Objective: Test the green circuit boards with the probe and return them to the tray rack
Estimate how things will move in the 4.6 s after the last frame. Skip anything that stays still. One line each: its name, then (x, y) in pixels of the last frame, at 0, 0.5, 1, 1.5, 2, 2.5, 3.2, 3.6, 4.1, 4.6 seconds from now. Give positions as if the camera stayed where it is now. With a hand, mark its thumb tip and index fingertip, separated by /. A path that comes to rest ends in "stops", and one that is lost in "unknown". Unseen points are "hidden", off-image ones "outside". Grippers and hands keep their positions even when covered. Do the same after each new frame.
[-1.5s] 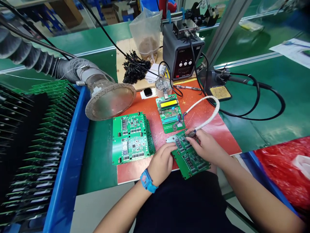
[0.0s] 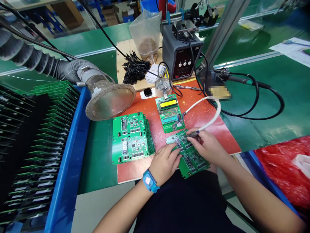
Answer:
test probe with white cable: (193, 135) (208, 156) (208, 155) (207, 155) (206, 155) (206, 154) (206, 155) (206, 155) (213, 137) (203, 135)
green circuit board: (189, 154) (189, 154) (189, 154) (189, 154) (189, 154) (189, 154) (189, 154) (186, 151) (185, 163) (134, 136)
left hand: (180, 156)/(180, 150) (180, 156)/(181, 150) (180, 156)/(181, 151) (180, 156)/(181, 150) (204, 182)/(184, 139) (204, 179)/(185, 137) (205, 180)/(185, 136) (205, 180)/(184, 136) (191, 195)/(188, 141) (138, 160)/(134, 117)
right hand: (190, 138)/(188, 135) (203, 158)/(200, 154) (202, 158)/(199, 154) (201, 157)/(198, 154) (201, 158)/(198, 155) (201, 158)/(198, 154) (201, 158)/(198, 154) (201, 158)/(198, 154) (206, 140)/(204, 136) (196, 137)/(194, 134)

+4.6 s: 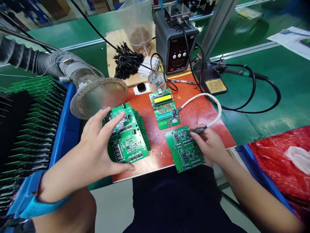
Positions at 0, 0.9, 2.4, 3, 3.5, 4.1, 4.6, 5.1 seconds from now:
test probe with white cable: (199, 130) (193, 131) (192, 131) (192, 131) (199, 135) (204, 152) stops
left hand: (131, 159)/(123, 114) (125, 161)/(122, 115) (178, 155)/(177, 148) (177, 150)/(179, 147) stops
right hand: (192, 133)/(190, 130) (188, 134)/(186, 132) (187, 133)/(186, 131) (188, 134)/(186, 132) (193, 139)/(191, 136) (198, 154)/(195, 151) stops

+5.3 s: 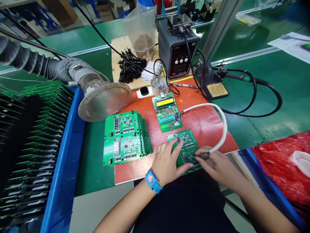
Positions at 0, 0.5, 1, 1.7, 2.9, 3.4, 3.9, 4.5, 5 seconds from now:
green circuit board: (185, 152) (185, 152) (185, 152) (188, 152) hidden outside outside outside hidden
left hand: (192, 165)/(183, 142) (202, 182)/(188, 137) (200, 178)/(188, 136) (202, 182)/(189, 135) unknown

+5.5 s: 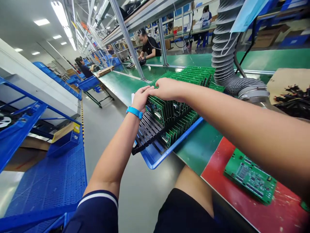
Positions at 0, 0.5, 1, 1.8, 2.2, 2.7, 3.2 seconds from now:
left hand: (155, 86)/(152, 87) (154, 88)/(151, 88) (154, 88)/(152, 88) (154, 88)/(151, 89) (156, 89)/(152, 90) (153, 87)/(152, 91) (148, 88)/(150, 89)
right hand: (159, 94)/(159, 95) (179, 94)/(176, 103) (174, 95)/(174, 98) (176, 98)/(174, 106) (177, 96)/(175, 102) (174, 99)/(174, 104) (162, 103)/(165, 110)

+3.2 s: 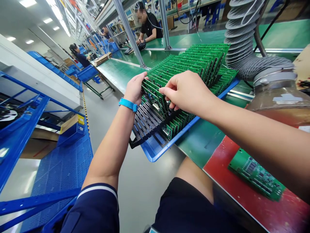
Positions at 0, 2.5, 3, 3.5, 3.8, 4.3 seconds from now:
stack of green circuit boards: (257, 172) (257, 172) (241, 169) (218, 164) (115, 105) (134, 112)
left hand: (145, 74)/(148, 74) (235, 156)/(230, 144) unknown

